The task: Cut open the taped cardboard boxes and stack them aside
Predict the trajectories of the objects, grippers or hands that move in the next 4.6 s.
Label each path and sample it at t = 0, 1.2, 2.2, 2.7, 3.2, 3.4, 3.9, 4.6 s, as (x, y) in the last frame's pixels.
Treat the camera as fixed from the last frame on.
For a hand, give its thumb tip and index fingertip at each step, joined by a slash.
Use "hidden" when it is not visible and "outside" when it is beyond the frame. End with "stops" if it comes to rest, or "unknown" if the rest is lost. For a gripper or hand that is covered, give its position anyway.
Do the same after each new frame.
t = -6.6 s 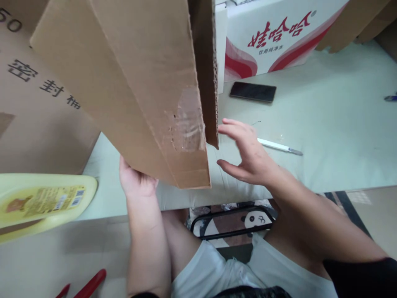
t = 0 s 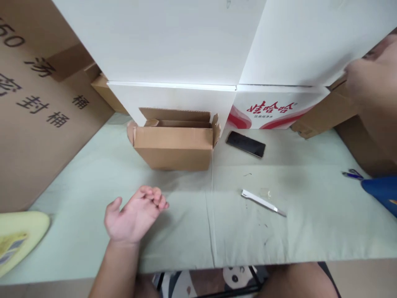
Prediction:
small taped cardboard box: (176, 142) (203, 193) (205, 191) (208, 192) (190, 176) (187, 174) (213, 174) (214, 178)
left hand: (119, 199)/(146, 196) (156, 228)/(169, 202) (172, 212)/(153, 199) (173, 207)/(175, 201) (145, 196)/(144, 193) (139, 192)/(140, 189) (177, 193)/(202, 197) (212, 228)/(216, 211)

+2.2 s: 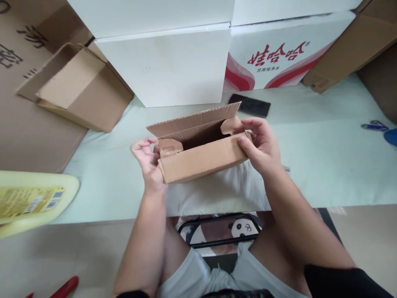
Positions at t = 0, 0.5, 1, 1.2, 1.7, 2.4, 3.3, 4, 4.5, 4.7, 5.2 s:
small taped cardboard box: (202, 147) (206, 150) (188, 137) (184, 133) (209, 131) (210, 136) (211, 136) stops
white utility knife: (286, 168) (286, 168) (286, 168) (286, 168) (286, 168) (286, 168) (296, 112) (247, 129) (250, 126) (258, 123) (245, 128)
left hand: (167, 155)/(149, 146) (170, 156)/(172, 153) (144, 149)/(143, 147) (138, 146)/(140, 145) (174, 148)/(200, 154) (208, 174)/(210, 157) (210, 174)/(209, 156) (210, 174)/(211, 157) stops
right hand: (237, 137)/(239, 123) (238, 138)/(227, 133) (240, 129)/(228, 124) (227, 143)/(222, 117) (233, 145)/(223, 129) (238, 140)/(229, 142) (323, 116)/(326, 114) (257, 129)/(264, 132) (261, 133)/(267, 122) (268, 132)/(279, 119) (256, 138)/(257, 132)

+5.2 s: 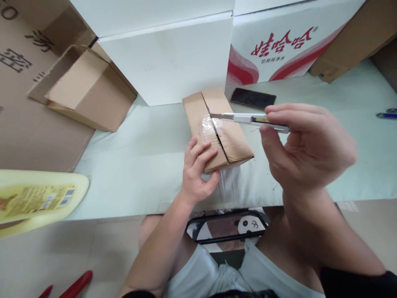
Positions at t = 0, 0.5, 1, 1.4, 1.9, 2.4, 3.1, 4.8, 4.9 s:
small taped cardboard box: (217, 131) (216, 131) (216, 132) (216, 132) (216, 132) (218, 131) (218, 131) (191, 124) (195, 123)
white utility knife: (250, 119) (236, 128) (236, 130) (238, 132) (238, 131) (243, 134) (247, 135) (239, 134) (251, 138)
left hand: (217, 169)/(217, 152) (218, 170)/(218, 152) (218, 169)/(218, 152) (218, 169)/(219, 151) (218, 170)/(219, 151) (219, 170)/(221, 153) (219, 170)/(221, 152) (163, 148)/(156, 139) (166, 147)/(152, 138)
right hand: (263, 128)/(264, 120) (235, 148)/(239, 130) (235, 151)/(238, 135) (236, 153)/(241, 132) (234, 150)/(240, 133) (242, 155)/(250, 133) (248, 152)/(246, 131) (241, 144)/(234, 143) (231, 154)/(221, 144)

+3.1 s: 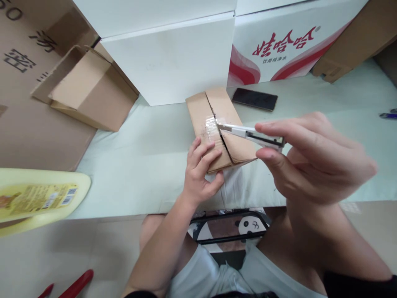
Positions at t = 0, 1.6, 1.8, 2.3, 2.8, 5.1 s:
small taped cardboard box: (220, 131) (192, 124) (196, 123) (202, 124) (205, 121) (179, 113)
white utility knife: (250, 134) (240, 134) (253, 138) hidden hidden hidden
left hand: (220, 170)/(222, 152) (164, 147)/(158, 139) (167, 146)/(154, 138) (184, 151)/(178, 140) (189, 147)/(169, 139) (129, 136)/(140, 126)
right hand: (251, 151)/(250, 129) (242, 144)/(235, 143) (232, 153)/(222, 144) unknown

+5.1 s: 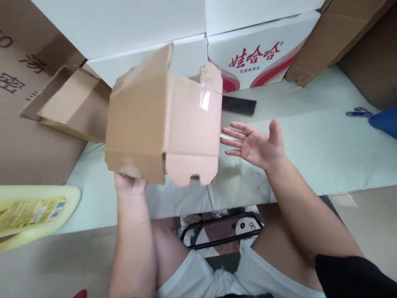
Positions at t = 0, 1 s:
small taped cardboard box: (164, 123) (185, 128)
left hand: (115, 147)/(127, 138) (127, 146)/(135, 140)
right hand: (268, 119)/(232, 126) (225, 152)/(221, 143)

